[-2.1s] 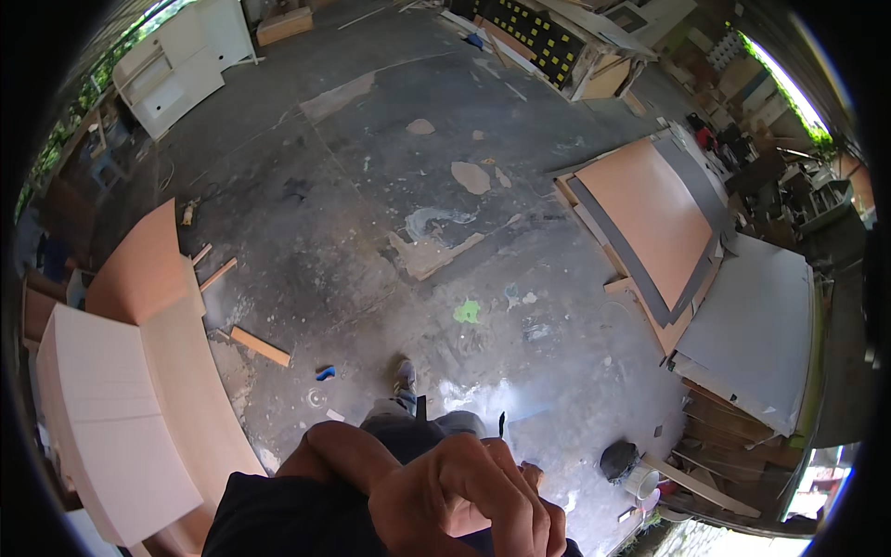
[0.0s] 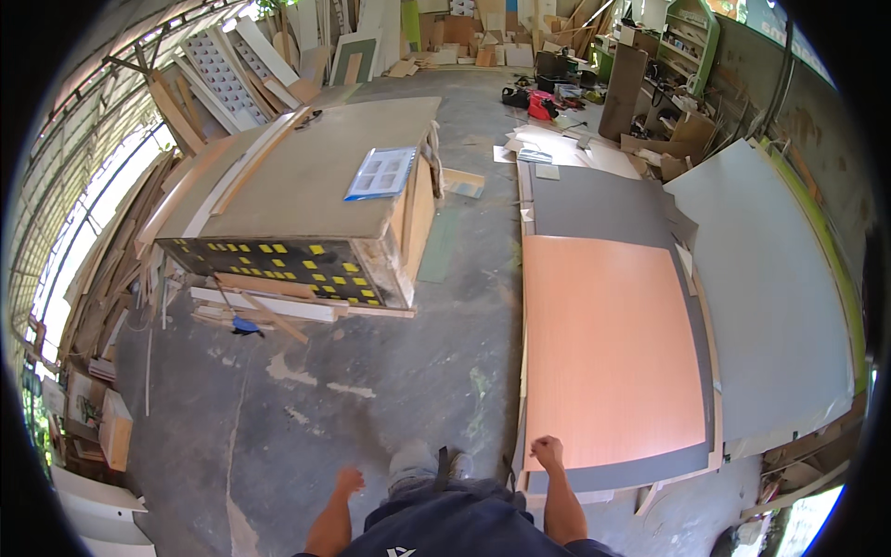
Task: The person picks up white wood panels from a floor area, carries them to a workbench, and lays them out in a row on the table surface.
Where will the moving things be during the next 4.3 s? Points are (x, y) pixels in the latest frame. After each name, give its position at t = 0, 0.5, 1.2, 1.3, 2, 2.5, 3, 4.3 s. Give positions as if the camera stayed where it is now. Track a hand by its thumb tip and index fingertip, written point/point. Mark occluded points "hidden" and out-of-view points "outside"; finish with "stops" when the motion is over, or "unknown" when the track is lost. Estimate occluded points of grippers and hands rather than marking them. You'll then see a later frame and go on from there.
thin black pen: hidden hidden (472, 147) (472, 147) (472, 147) (472, 147) (468, 155) (507, 130)
left hand: (363, 474)/(365, 476) (397, 352)/(395, 350) (449, 220)/(448, 224) (444, 223)/(444, 227) (433, 114)/(430, 113) (411, 144)/(394, 131) (414, 131)/(399, 124) (409, 142)/(392, 135)
right hand: (531, 442)/(535, 444) (551, 382)/(556, 385) (558, 266)/(566, 267) (563, 224)/(567, 226) (541, 167)/(541, 170) (497, 150)/(501, 154) (477, 161)/(478, 161) (507, 139)/(511, 142)

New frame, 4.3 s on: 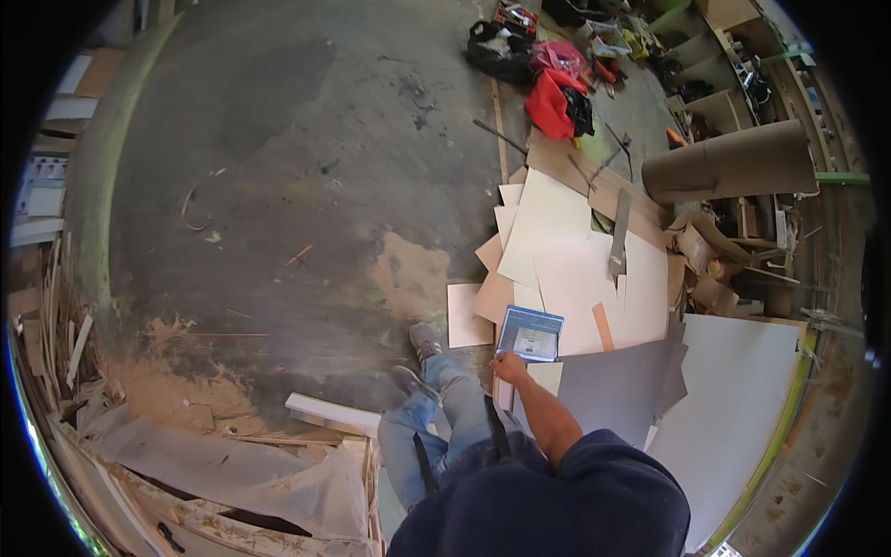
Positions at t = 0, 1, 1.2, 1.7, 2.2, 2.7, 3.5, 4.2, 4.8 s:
black and yellow tape measure: (164, 529) (164, 529) (164, 529) (164, 529) (164, 529) (164, 529) (179, 528) (118, 553) (73, 479)
left hand: (321, 520)/(291, 531) (357, 534)/outside (306, 514)/(326, 544) (182, 476)/(188, 479) (146, 481)/(169, 481) (178, 491)/(197, 500) (210, 521)/(218, 516) (149, 555)/(158, 553) (82, 467)/(91, 471)
right hand: (488, 360)/(493, 363) (240, 273)/(244, 272) (203, 266)/(207, 264) (159, 262)/(159, 260) (114, 350)/(115, 345) (113, 379)/(114, 371) (113, 339)/(113, 338) (98, 400)/(99, 397) (80, 456)/(89, 474)

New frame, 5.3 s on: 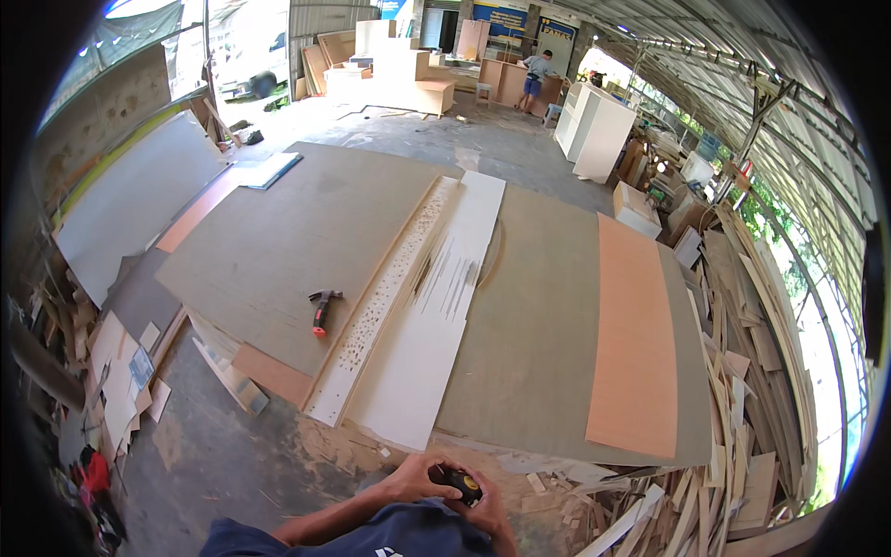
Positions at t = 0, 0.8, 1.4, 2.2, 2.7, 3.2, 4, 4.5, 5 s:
black and yellow tape measure: (459, 482) (462, 475) (472, 492) (456, 478) (504, 435) (495, 399) (274, 333) (178, 303) (141, 276)
left hand: (458, 495)/(458, 473) (419, 469)/(425, 453) (406, 441)/(408, 427) (406, 460)/(409, 445) (381, 457)/(378, 442) (311, 472)/(304, 463) (154, 442)/(152, 436) (154, 468)/(154, 470) (172, 478)/(174, 484)
right hand: (444, 501)/(458, 466) (449, 485)/(458, 470) (455, 498)/(464, 483) (444, 484)/(449, 468) (492, 435)/(513, 423) (492, 405)/(512, 392) (295, 321)/(309, 317) (210, 291)/(212, 301) (168, 273)/(171, 280)

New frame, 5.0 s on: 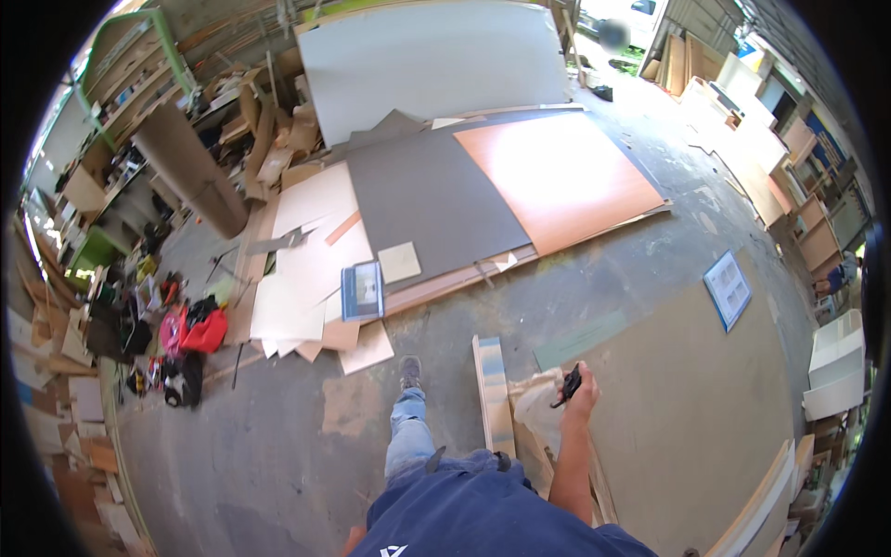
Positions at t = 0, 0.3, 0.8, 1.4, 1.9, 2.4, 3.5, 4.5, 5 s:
black and yellow tape measure: (571, 383) (570, 345) (600, 335) (676, 237) (726, 241) (759, 237) (780, 210) (776, 229) (782, 237)
left hand: (368, 526)/(365, 529) (331, 387)/(331, 393) (440, 216)/(439, 218) (523, 234)/(519, 237) (619, 201)/(614, 203) (755, 222)/(752, 229) (781, 209)/(778, 209) (777, 230)/(775, 229) (783, 238)/(780, 235)
right hand: (588, 365)/(579, 367) (585, 328)/(579, 332) (600, 322)/(601, 331) (673, 228)/(674, 236) (721, 232)/(724, 242) (755, 229)/(760, 238) (781, 283)/(780, 289) (793, 282)/(793, 283) (801, 284)/(801, 285)

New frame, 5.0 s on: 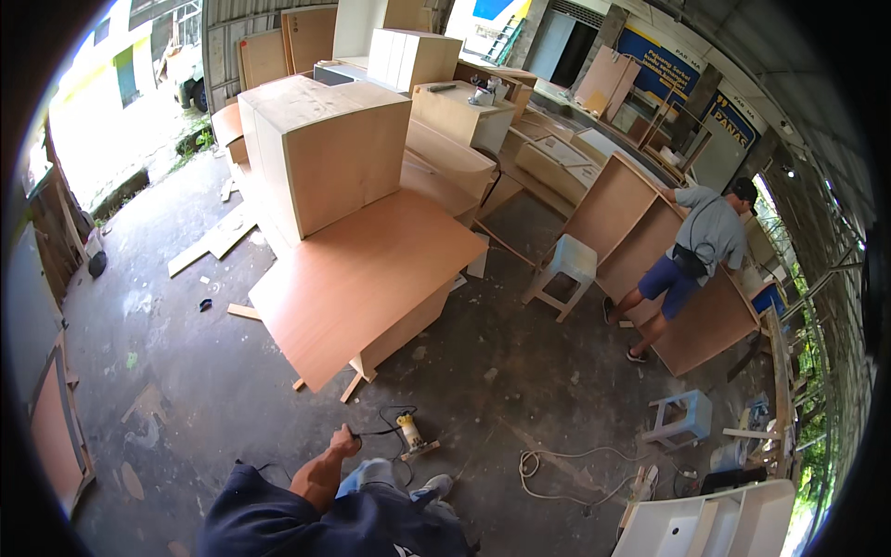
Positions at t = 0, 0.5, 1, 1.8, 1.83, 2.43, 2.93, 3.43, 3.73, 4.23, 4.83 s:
black and yellow tape measure: (354, 440) (396, 421) (522, 254) (560, 182) (561, 181) (588, 147) (585, 153) (602, 162) (604, 170) (609, 177) (617, 175)
left hand: (364, 440)/(354, 432) (405, 422)/(395, 421) (530, 254)/(521, 252) (564, 181)/(558, 182) (565, 180)/(558, 181) (591, 146)/(588, 148) (584, 149)/(584, 152) (604, 161)/(603, 163) (606, 170)/(605, 172) (609, 178)/(606, 179) (617, 176)/(615, 177)
right hand: (465, 552)/(461, 554) (582, 419)/(580, 417) (564, 378)/(560, 378) (602, 211)/(599, 213) (600, 207)/(596, 209) (602, 185)/(600, 187) (620, 198)/(619, 200) (634, 219)/(633, 221) (640, 230)/(638, 233) (672, 246)/(678, 250) (676, 256)/(678, 265)

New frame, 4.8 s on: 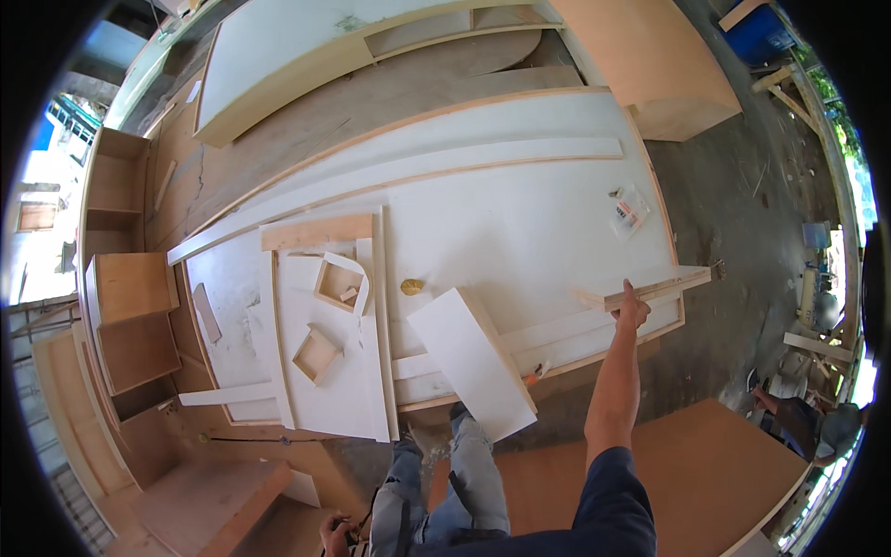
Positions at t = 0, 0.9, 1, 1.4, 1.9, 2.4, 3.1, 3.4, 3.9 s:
black and yellow tape measure: (348, 529) (354, 466) (338, 478) (340, 494) (384, 509) (382, 526) (379, 550) outside (346, 534)
stack of wide white panels: (646, 290) (408, 396) (373, 417) (333, 437) (368, 449) (358, 483) (344, 499) (333, 509) (291, 515)
stack of narrow white panels: (473, 362) (473, 362) (473, 362) (473, 362) (475, 357) (483, 352) (469, 356) (464, 352) (388, 383)
left hand: (349, 526)/(348, 519) (344, 447)/(372, 438) (330, 472)/(348, 436) (333, 483)/(341, 459) (371, 495)/(382, 487) (370, 532)/(382, 527) (356, 539)/(372, 532) (349, 548)/(359, 537) (322, 529)/(328, 518)
right hand: (627, 282)/(642, 306) (514, 454)/(503, 418) (493, 460)/(473, 417) (423, 435)/(392, 410) (476, 345)/(489, 335) (496, 362)/(522, 333) (484, 377)/(507, 340) (480, 379)/(500, 345) (431, 417)/(435, 364)

